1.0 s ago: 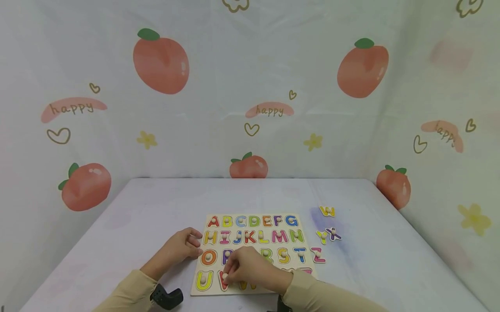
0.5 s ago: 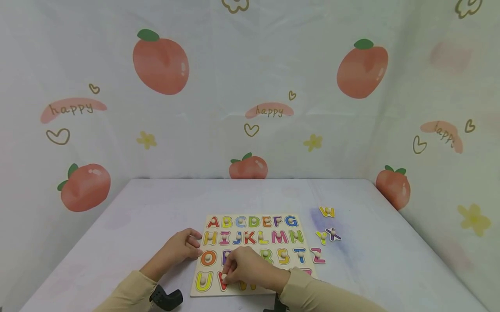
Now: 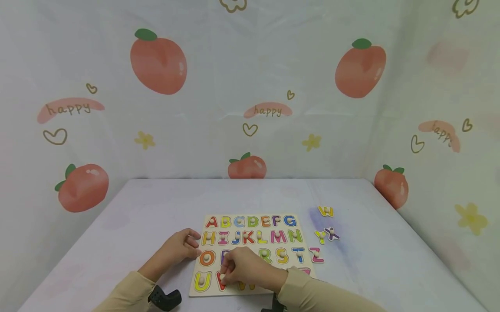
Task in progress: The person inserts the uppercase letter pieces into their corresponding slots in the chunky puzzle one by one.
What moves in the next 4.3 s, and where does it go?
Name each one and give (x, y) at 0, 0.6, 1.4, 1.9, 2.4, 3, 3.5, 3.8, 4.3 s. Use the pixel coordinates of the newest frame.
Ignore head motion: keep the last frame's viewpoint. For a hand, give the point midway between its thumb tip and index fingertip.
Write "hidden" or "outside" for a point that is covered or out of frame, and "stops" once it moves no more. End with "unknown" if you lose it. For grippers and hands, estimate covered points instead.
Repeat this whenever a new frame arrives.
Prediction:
yellow letter W piece: (327, 211) (327, 211) (327, 211) (327, 211) (327, 211) (325, 211) (324, 211) (323, 209) (288, 210)
right hand: (220, 283) (229, 266) (308, 239) (335, 237) (335, 230) (327, 210) (325, 213) (324, 212) (288, 212)

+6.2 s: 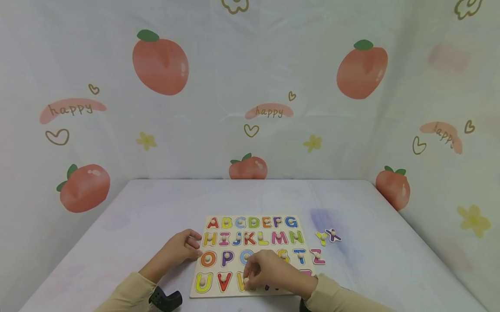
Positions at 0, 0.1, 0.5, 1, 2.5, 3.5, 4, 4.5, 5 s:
purple letter X piece: (333, 235) (333, 235) (333, 235) (333, 235) (291, 245) (270, 280) stops
right hand: (244, 286) (246, 281) (284, 241) (330, 225) (291, 248) (268, 285) (268, 286) (280, 261) (318, 235)

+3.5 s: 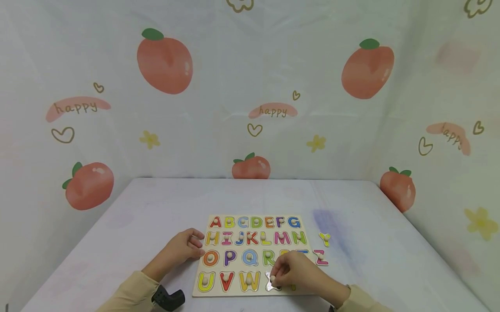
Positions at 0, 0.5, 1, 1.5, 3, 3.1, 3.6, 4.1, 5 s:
yellow-green letter Y piece: (325, 238) (325, 238) (325, 238) (325, 238) (298, 253) (292, 266) (290, 279) stops
right hand: (270, 285) (270, 286) (283, 261) (321, 236) (298, 261) (294, 272) (291, 285) stops

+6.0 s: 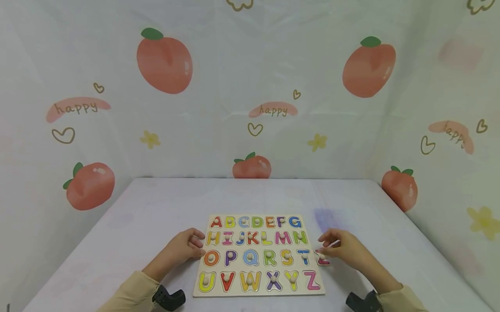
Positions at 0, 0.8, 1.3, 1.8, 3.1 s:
pink letter Z piece: (323, 259) (322, 254) (310, 271) (310, 280) hidden
right hand: (318, 250) (320, 258) (308, 275) (308, 288) unknown

